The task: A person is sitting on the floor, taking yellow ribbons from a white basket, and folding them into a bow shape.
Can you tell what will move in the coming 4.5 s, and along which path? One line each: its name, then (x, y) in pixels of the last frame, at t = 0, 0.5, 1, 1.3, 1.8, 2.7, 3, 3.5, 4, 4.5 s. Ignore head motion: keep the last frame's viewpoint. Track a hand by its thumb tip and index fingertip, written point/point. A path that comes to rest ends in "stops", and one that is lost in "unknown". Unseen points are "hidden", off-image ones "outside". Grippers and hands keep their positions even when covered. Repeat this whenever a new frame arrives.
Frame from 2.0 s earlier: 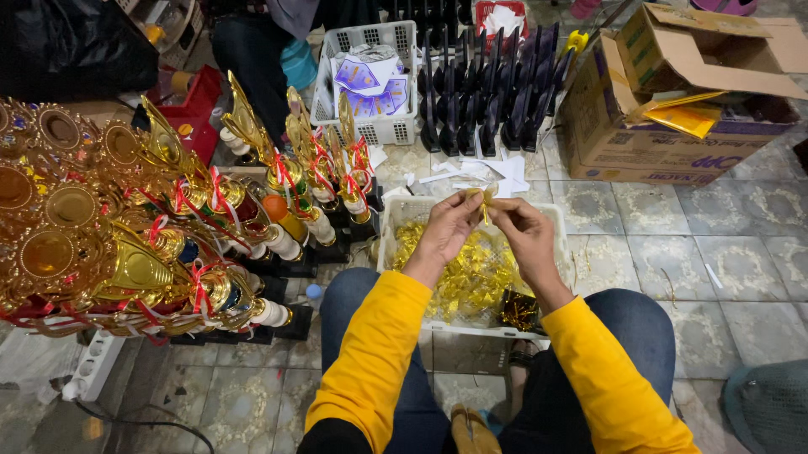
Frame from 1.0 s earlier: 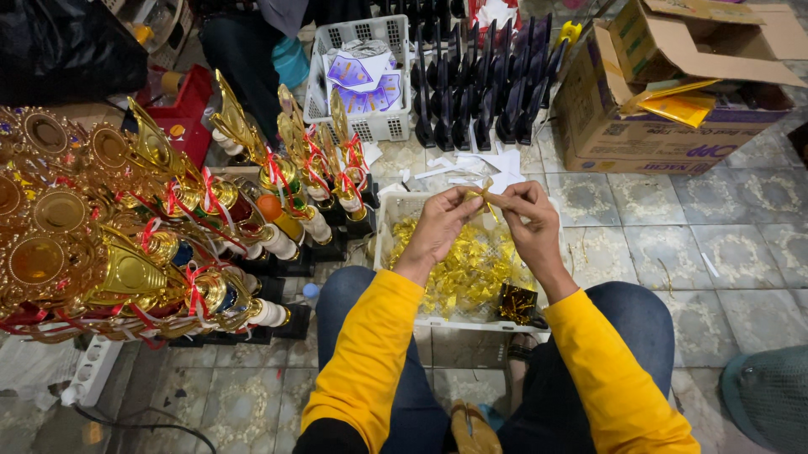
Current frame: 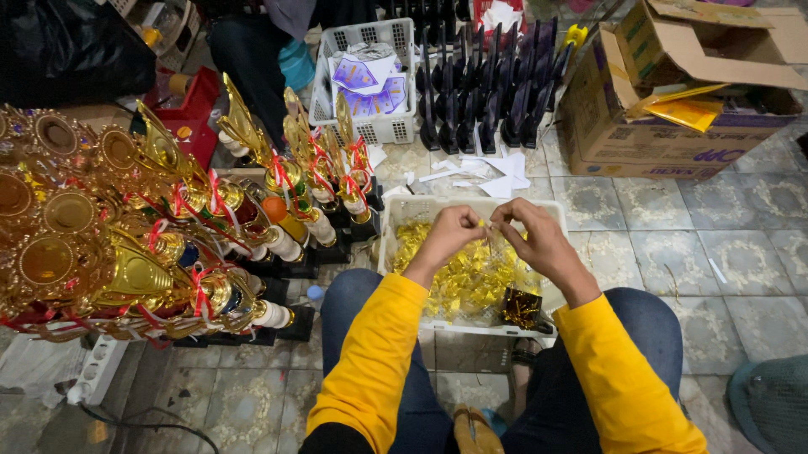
sheer gold ribbon: (490, 228) (490, 203) (488, 203) (485, 203) (495, 211) (487, 216) (496, 215) (510, 210) (508, 208) (499, 205)
left hand: (493, 231)/(481, 227) (491, 207)/(481, 206) (490, 208)/(488, 206) (486, 205)/(487, 206) (495, 213)/(494, 210) (486, 206)/(484, 211) (491, 212)/(491, 211) (501, 215)/(503, 208) (496, 207)/(492, 200) (497, 215)/(496, 212)
right hand: (499, 227)/(497, 221) (493, 216)/(491, 208) (491, 221)/(491, 211) (493, 222)/(492, 207) (504, 221)/(498, 214) (498, 213)/(494, 212) (504, 209)/(502, 210) (506, 216)/(506, 217) (515, 208)/(517, 210) (501, 212)/(507, 215)

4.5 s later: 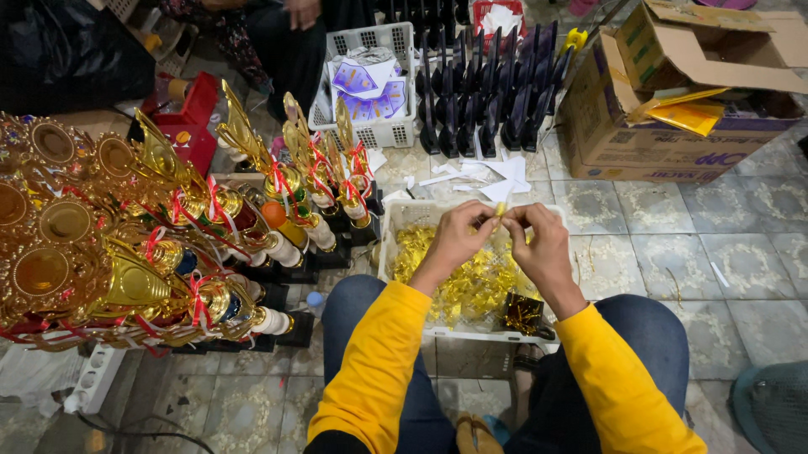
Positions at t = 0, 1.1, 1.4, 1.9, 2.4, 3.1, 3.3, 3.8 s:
left hand: (497, 223)/(497, 219) (490, 207)/(489, 199) (496, 219)/(497, 209) (497, 221)/(497, 210) (494, 212)/(490, 201) (491, 206)/(485, 203) (491, 210)/(488, 206) (498, 217)/(497, 208)
right hand: (502, 219)/(508, 223) (494, 227)/(491, 210) (512, 208)/(509, 202) (498, 225)/(502, 209) (489, 229)/(493, 222) (484, 230)/(508, 201) (485, 230)/(507, 203) (499, 210)/(499, 213)

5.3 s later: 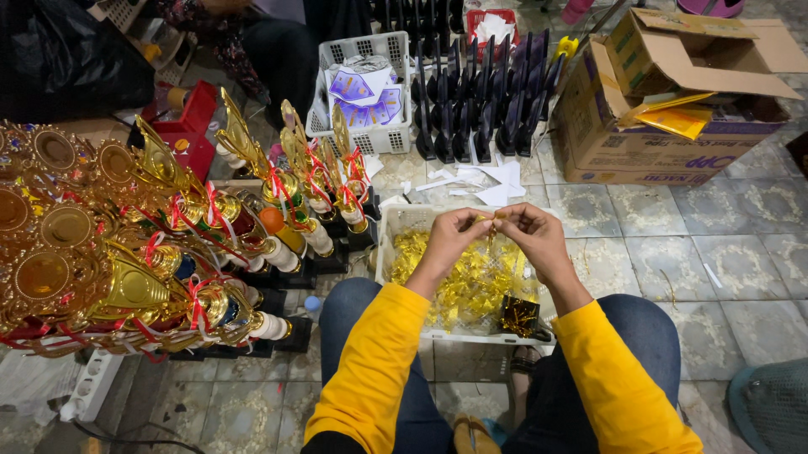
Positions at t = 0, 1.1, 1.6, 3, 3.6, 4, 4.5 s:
sheer gold ribbon: (492, 221) (483, 212) (481, 207) (480, 211) (477, 214) (460, 230) (459, 229)
left hand: (494, 223)/(494, 213) (485, 215)/(485, 209) (483, 209)/(480, 204) (482, 213)/(480, 206) (477, 218)/(476, 212) (462, 224)/(443, 203) (461, 228)/(447, 210)
right hand: (491, 223)/(495, 213) (481, 226)/(494, 206) (483, 226)/(485, 220) (480, 227)/(481, 220) (471, 230)/(471, 223) (480, 282)/(480, 277) (500, 315)/(511, 314)

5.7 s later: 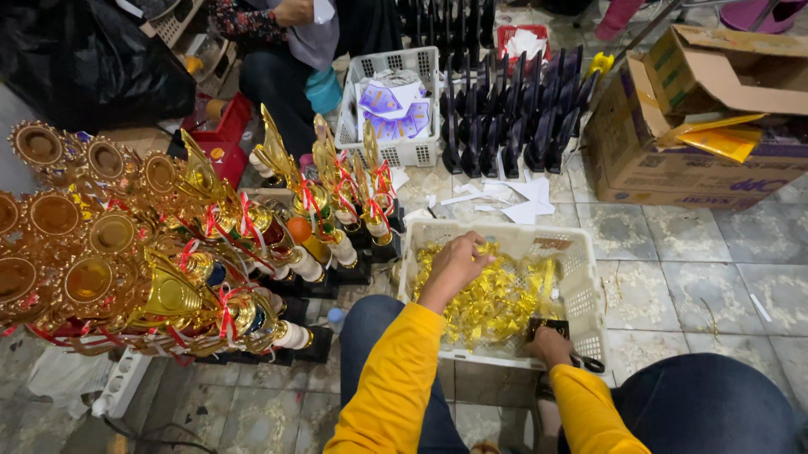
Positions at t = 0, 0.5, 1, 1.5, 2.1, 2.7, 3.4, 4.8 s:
sheer gold ribbon: hidden hidden (540, 272) (540, 272) (532, 255) (549, 230) (521, 256) (505, 220)
left hand: (492, 261)/(482, 248) (491, 261)/(482, 249) (493, 263)/(482, 253) (490, 282)/(481, 272) (488, 270)/(477, 260) (502, 253)/(493, 231) (517, 247)/(520, 258) (505, 229)/(501, 221)
right hand: (527, 341)/(539, 345) (549, 321)/(553, 323) (535, 299)/(543, 297) (528, 305)/(531, 299) (530, 267)/(530, 257) (550, 231)/(540, 211) (531, 263)/(529, 258) (507, 217)/(512, 214)

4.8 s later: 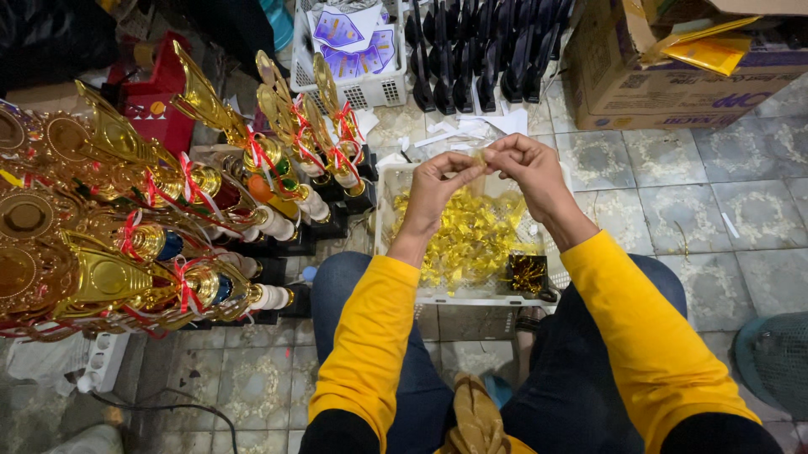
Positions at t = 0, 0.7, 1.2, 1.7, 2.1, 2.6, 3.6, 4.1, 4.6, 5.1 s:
sheer gold ribbon: (481, 160) (480, 154) (479, 152) (479, 151) (479, 150) (482, 155) (494, 183) (483, 178) stops
gold twist tie: hidden hidden hidden hidden hidden hidden hidden (522, 247) (544, 149) (494, 176)
left hand: (483, 169)/(479, 160) (485, 169)/(478, 160) (479, 165)/(475, 162) (480, 164)/(478, 157) (480, 166)/(478, 160) (486, 172)/(476, 158) (485, 181)/(482, 177) stops
right hand: (485, 155)/(491, 150) (490, 161)/(499, 133) (485, 167)/(496, 135) (485, 167)/(494, 134) (485, 170)/(493, 136) (481, 170)/(486, 134) (530, 270)/(541, 263) (536, 261)/(539, 256) (554, 160)/(562, 155) (510, 190)/(502, 182)

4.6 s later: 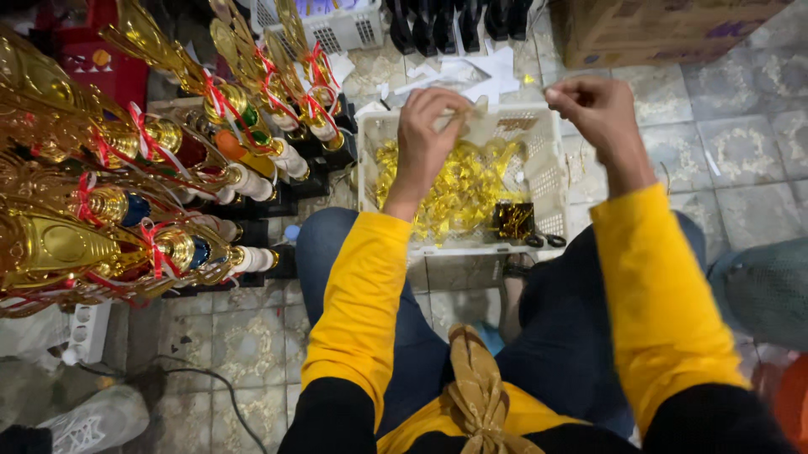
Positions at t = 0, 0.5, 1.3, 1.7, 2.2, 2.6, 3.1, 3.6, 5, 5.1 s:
sheer gold ribbon: (470, 112) (468, 109) (474, 112) (478, 113) (477, 122) (488, 142) (467, 129) (474, 122) stops
gold twist tie: (533, 83) (480, 115) (474, 131) (472, 134) (475, 139) hidden hidden hidden hidden hidden
left hand: (468, 111)/(466, 113) (460, 111)/(465, 110) (472, 111)/(464, 98) (465, 110)/(461, 102) (468, 121)/(470, 118) (487, 145)/(487, 140) (469, 127)/(458, 131) (474, 125)/(472, 122) (476, 121)/(471, 132) (476, 119)/(466, 136)
right hand: (544, 95)/(553, 90) (497, 130)/(489, 122) (480, 138)/(473, 108) (473, 129)/(473, 121) (483, 129)/(479, 127) (489, 132)/(493, 112) (482, 138)/(477, 132) (487, 138)/(481, 125) (480, 143)/(483, 136) (477, 145)/(479, 138)

